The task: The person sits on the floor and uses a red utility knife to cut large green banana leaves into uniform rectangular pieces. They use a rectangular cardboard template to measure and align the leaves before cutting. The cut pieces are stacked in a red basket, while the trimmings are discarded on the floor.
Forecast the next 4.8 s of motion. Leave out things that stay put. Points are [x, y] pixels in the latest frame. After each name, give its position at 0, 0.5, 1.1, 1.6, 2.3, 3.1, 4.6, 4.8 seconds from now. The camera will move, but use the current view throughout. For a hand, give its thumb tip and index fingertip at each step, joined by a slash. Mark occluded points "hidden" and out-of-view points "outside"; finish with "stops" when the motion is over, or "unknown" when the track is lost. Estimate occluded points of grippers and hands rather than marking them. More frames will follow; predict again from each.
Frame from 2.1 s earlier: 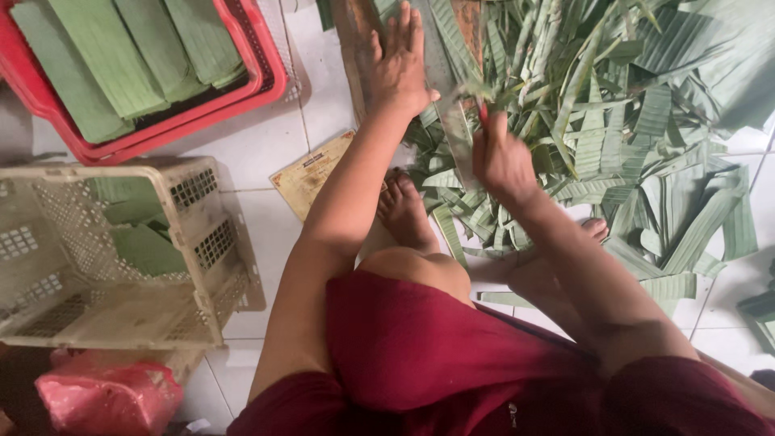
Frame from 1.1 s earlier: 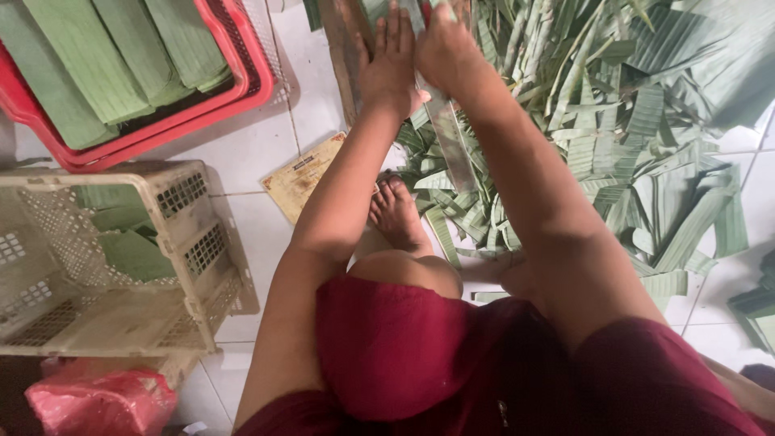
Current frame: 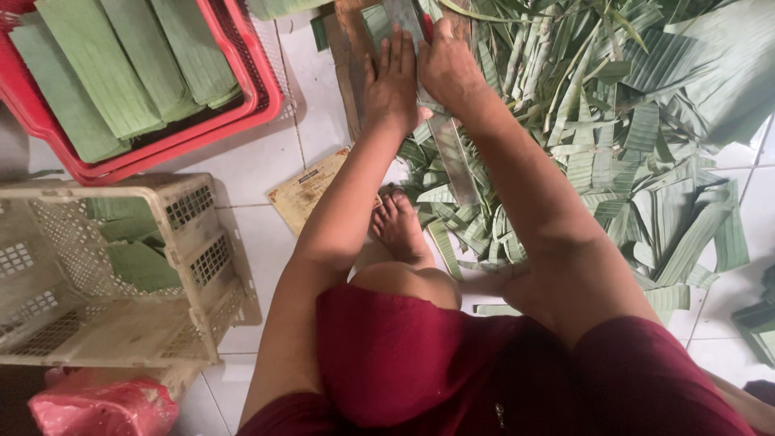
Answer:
red utility knife: [426, 24] [428, 34] [451, 68] [425, 23] [447, 59] [483, 93] [515, 72] [515, 72]
long metal ruler: [440, 121] [442, 130] [435, 102] [438, 114] [433, 99] [433, 101] [491, 54] [491, 54]
stack of banana leaf pieces: [380, 27] [383, 37] [383, 33] [382, 31] [386, 31] [386, 31] [396, 50] [388, 39]
left hand: [427, 112]/[405, 31] [429, 115]/[409, 34] [431, 114]/[402, 32] [429, 115]/[406, 33] [430, 116]/[404, 35] [430, 114]/[406, 32] [416, 126]/[377, 32] [411, 122]/[367, 34]
right hand: [416, 33]/[436, 22] [423, 61]/[434, 50] [446, 95]/[464, 79] [419, 33]/[438, 21] [442, 87]/[451, 83] [483, 122]/[486, 110] [394, 69]/[428, 35] [391, 73]/[415, 42]

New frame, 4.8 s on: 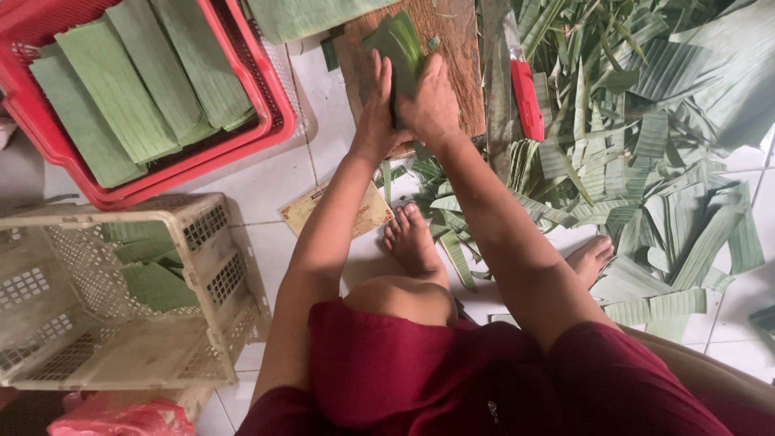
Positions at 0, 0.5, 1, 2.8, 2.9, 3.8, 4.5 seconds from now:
red utility knife: [524, 92] [524, 92] [524, 92] [524, 92] [524, 92] [523, 80] [487, 79]
stack of banana leaf pieces: [401, 61] [416, 66] [705, 3] hidden outside hidden hidden
left hand: [425, 138]/[382, 57] [410, 129]/[353, 82] [491, 148]/[493, 103] outside outside [431, 142]/[419, 120] [379, 187]/[332, 162]
right hand: [404, 92]/[427, 62] [444, 87]/[453, 57] [717, 9]/outside unknown

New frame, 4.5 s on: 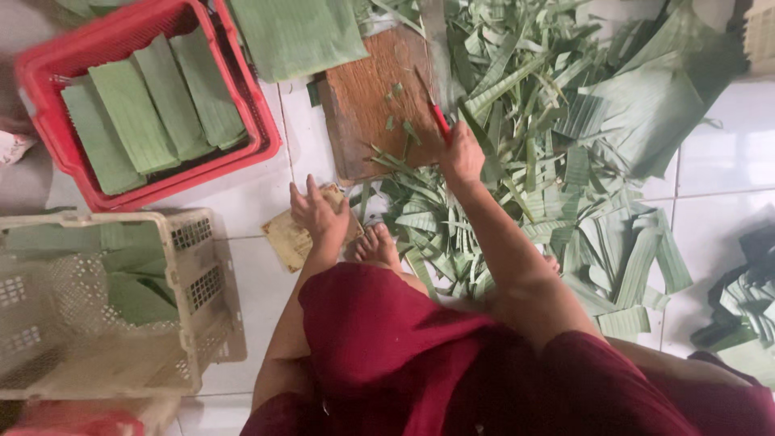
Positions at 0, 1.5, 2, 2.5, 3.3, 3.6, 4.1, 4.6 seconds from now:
red utility knife: [438, 116] [524, 94] stops
stack of banana leaf pieces: hidden outside outside [366, 112] [394, 115] [389, 108] [384, 112] [406, 110]
left hand: [348, 197]/[307, 173] [369, 86]/[336, 48] [377, 104]/[332, 61] [362, 116]/[338, 69] [364, 122]/[359, 103] [355, 107]/[351, 98] [346, 112]/[340, 102] [366, 86]/[359, 55]
right hand: [446, 136]/[456, 133] outside outside [368, 117]/[373, 93] [426, 126]/[426, 106] [421, 117]/[423, 97] [416, 119]/[413, 109] [412, 142]/[418, 136]

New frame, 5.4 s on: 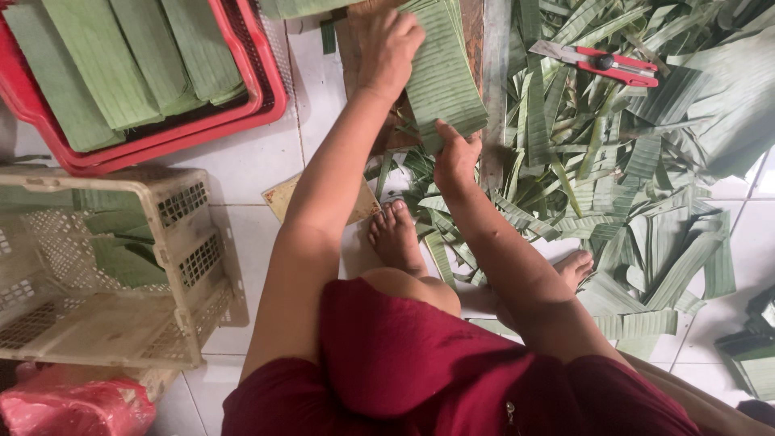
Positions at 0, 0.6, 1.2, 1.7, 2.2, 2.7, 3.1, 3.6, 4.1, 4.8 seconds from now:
red utility knife: [602, 63] [602, 63] [602, 63] [602, 63] [585, 57] [586, 102] [497, 143] [509, 133] [464, 57] [447, 44]
long metal ruler: [495, 73] [498, 73] [444, 98] [447, 105] [450, 116] [453, 119] [451, 117] [456, 118] [452, 117] [449, 125]
stack of banana leaf pieces: [443, 73] [439, 77] [437, 82] [442, 86] [438, 82] [439, 84] [441, 88] [440, 86] [434, 79] [424, 85]
left hand: [416, 31]/[421, 23] [434, 126]/[414, 42] [431, 133]/[417, 44] [432, 136]/[429, 42] [438, 134]/[427, 44] [442, 127]/[429, 42] [435, 106]/[428, 41] [442, 124]/[429, 42] stops
right hand: [439, 118]/[454, 102] [488, 151]/[505, 138] [469, 182]/[476, 181] [468, 182]/[476, 180] [595, 80]/[595, 57] [558, 113]/[584, 102] [471, 166]/[500, 153] [490, 153]/[511, 143] [457, 74]/[474, 66] [439, 63]/[458, 55]

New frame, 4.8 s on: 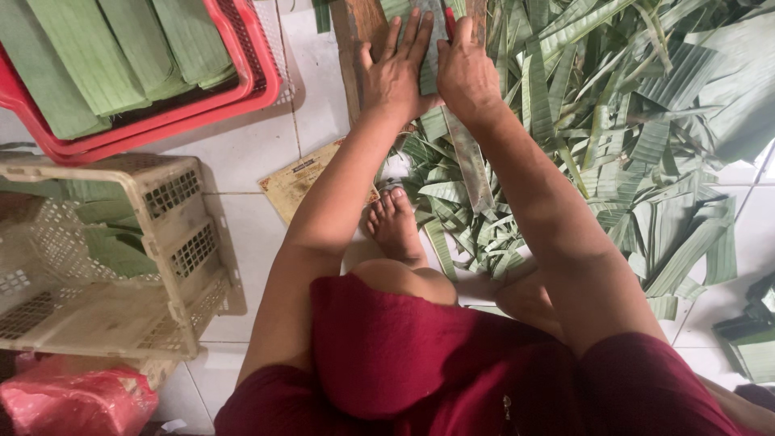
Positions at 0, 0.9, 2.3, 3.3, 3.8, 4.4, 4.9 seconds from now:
red utility knife: [449, 22] [452, 26] [496, 167] [475, 101] [504, 141] [466, 17] [471, 33]
long metal ruler: [451, 109] [454, 113] [456, 105] [453, 98] [451, 89] stops
stack of banana leaf pieces: [424, 67] [426, 67] [436, 74] [431, 60] [428, 63] [423, 50] [427, 54]
right hand: [440, 42]/[461, 33] [441, 38]/[462, 29] [488, 179]/[501, 168] [465, 121]/[471, 115] [497, 159]/[509, 147] [458, 29]/[481, 18] [460, 49]/[479, 44]

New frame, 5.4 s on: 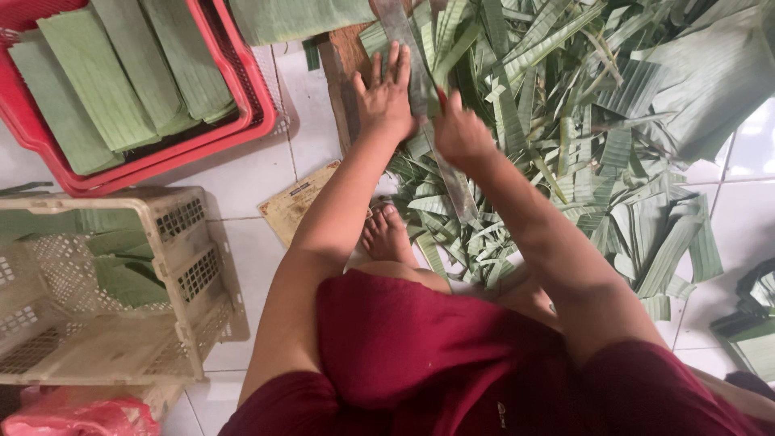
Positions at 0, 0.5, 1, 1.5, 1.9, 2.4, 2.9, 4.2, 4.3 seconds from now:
red utility knife: [441, 99] [460, 128] [459, 117] [526, 116] stops
long metal ruler: [425, 107] [424, 103] [422, 98] [418, 78] [480, 44] stops
stack of banana leaf pieces: [397, 82] [405, 87] [405, 86] [402, 86] [400, 79] [397, 70] [392, 47] outside outside
left hand: [423, 122]/[402, 46] [423, 123]/[403, 46] [424, 121]/[404, 45] [425, 129]/[396, 42] [417, 131]/[389, 50] [414, 130]/[385, 53] [415, 119]/[365, 54] [419, 112]/[390, 50] [407, 99]/[380, 47]
right hand: [441, 117]/[454, 106] [464, 147]/[470, 136] [458, 137]/[464, 128] [439, 170]/[450, 131] [431, 98]/[442, 70] [405, 81]/[426, 62] [419, 79]/[425, 59] outside outside

